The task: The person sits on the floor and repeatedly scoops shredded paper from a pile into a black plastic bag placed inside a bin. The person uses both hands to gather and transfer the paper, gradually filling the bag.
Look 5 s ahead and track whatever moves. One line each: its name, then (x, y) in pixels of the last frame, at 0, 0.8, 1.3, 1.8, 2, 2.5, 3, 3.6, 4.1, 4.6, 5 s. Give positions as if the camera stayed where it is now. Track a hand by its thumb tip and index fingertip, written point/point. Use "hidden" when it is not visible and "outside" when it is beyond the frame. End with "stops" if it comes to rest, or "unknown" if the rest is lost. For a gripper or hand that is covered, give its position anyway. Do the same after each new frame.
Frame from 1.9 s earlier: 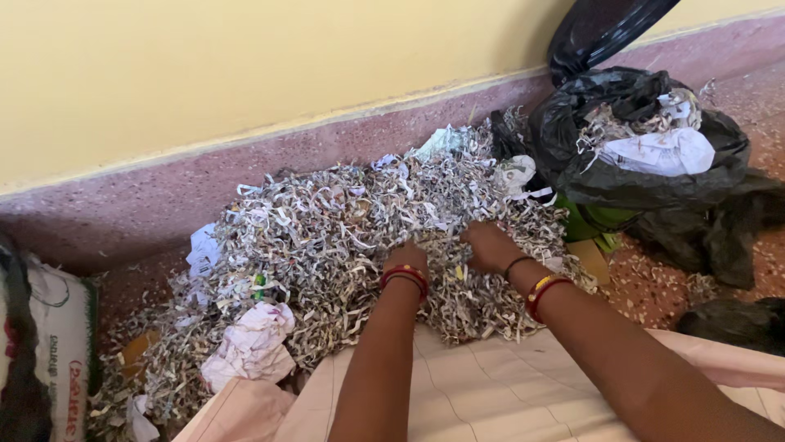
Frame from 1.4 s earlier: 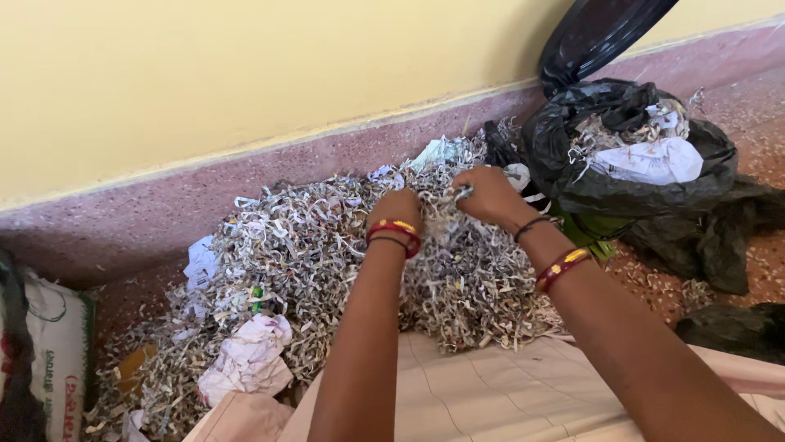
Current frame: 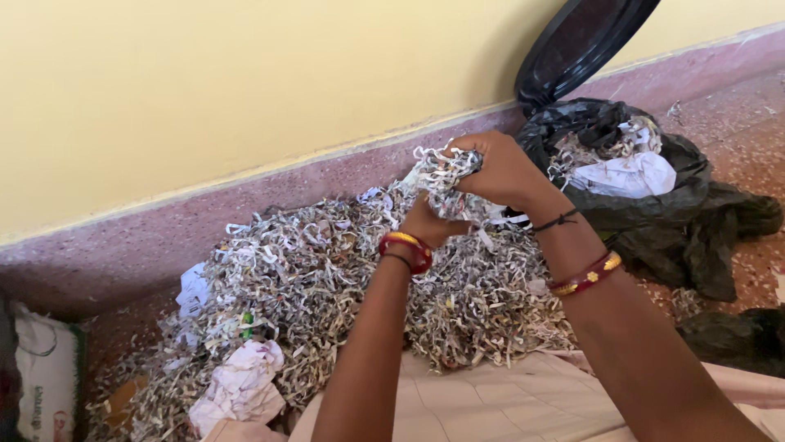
bunch of shredded paper: (444, 176) (560, 148) (680, 85) (618, 149) stops
left hand: (474, 225)/(449, 181) (476, 199)/(483, 193) (606, 117)/(620, 101) (589, 177)/(566, 141) (590, 150)/(568, 130) (608, 112)/(572, 96) (476, 190)/(443, 164) (434, 290)/(418, 260) (406, 318)/(416, 275) (406, 304)/(408, 289) (404, 290)/(404, 284)
right hand: (457, 183)/(446, 163) (598, 138)/(586, 110) (719, 78)/(719, 51) (627, 166)/(625, 133) (622, 170)/(617, 134) (605, 138)/(619, 95) (485, 196)/(487, 149) (455, 292)/(435, 258) (455, 321)/(427, 298) (456, 320)/(436, 309) (457, 291)/(437, 287)

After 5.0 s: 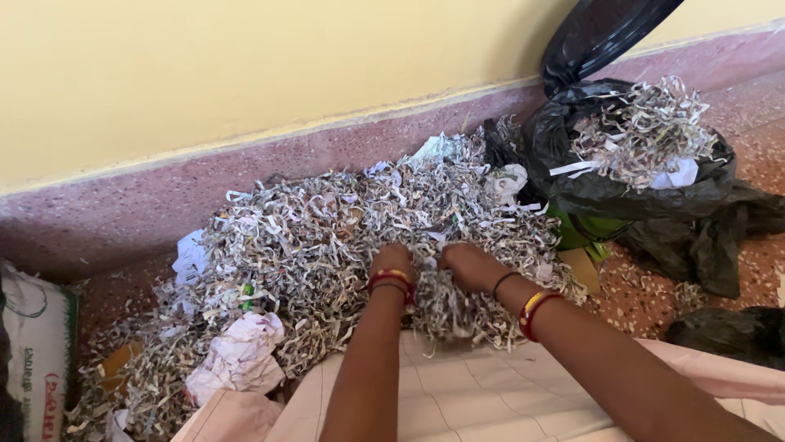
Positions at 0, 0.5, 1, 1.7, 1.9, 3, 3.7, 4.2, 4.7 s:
bunch of shredded paper with white scrap: (429, 273) (450, 218) (457, 190) (452, 237) (454, 239) (750, 62) (600, 150) (592, 149) (585, 151)
left hand: (406, 269)/(405, 263) (404, 185)/(403, 175) (419, 186)/(413, 185) (443, 276)/(437, 240) (437, 241)/(431, 235) (703, 76)/(679, 55) (565, 151)/(553, 134) (563, 153)/(554, 119) (563, 155)/(555, 120)
right hand: (461, 273)/(440, 267) (467, 177)/(460, 163) (478, 166)/(472, 155) (466, 254)/(450, 209) (475, 249)/(478, 238) (784, 73)/outside (602, 164)/(597, 144) (592, 159)/(589, 142) (581, 161)/(577, 143)

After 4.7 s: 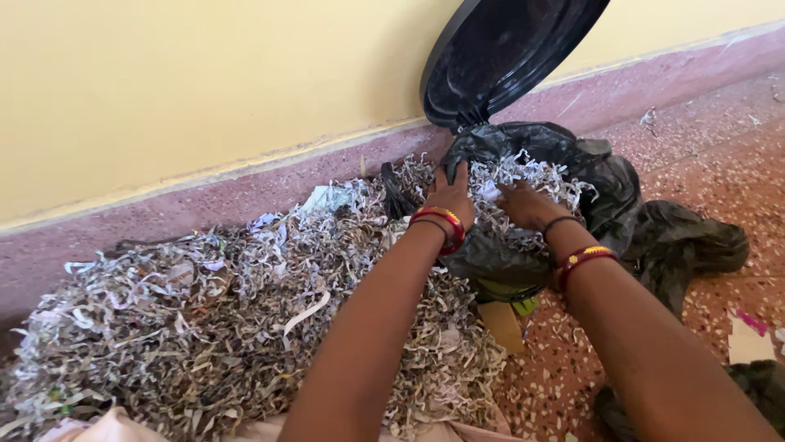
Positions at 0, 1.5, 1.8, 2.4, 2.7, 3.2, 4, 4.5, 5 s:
bunch of shredded paper with long strip: hidden hidden hidden hidden (331, 332) (309, 328) (321, 335) (311, 314) (313, 293)
left hand: (468, 200)/(460, 160) (351, 280)/(332, 236) (331, 309)/(313, 262) (301, 371)/(301, 305) (292, 343)/(296, 336) (270, 360)/(287, 308) (290, 344)/(300, 336) (277, 314)/(281, 299) (271, 285)/(274, 275)
right hand: (497, 203)/(496, 181) (369, 285)/(377, 236) (336, 313)/(336, 263) (352, 376)/(348, 308) (361, 335)/(352, 315) (320, 307)/(320, 285) (344, 359)/(328, 323) (346, 319)/(333, 292) (345, 297)/(343, 265)

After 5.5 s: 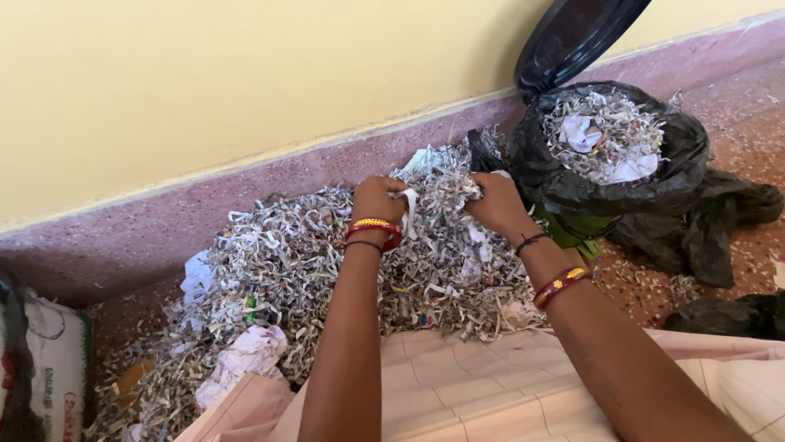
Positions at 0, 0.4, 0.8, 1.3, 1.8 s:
bunch of shredded paper with long strip: (439, 203) (450, 182) (482, 168) (571, 118) (701, 52)
left hand: (409, 196)/(406, 189) (419, 180)/(416, 174) (449, 166)/(449, 160) (527, 124)/(539, 114) (635, 94)/(641, 81)
right hand: (465, 205)/(463, 185) (476, 182)/(473, 164) (502, 168)/(497, 148) (579, 128)/(578, 110) (705, 52)/(712, 30)

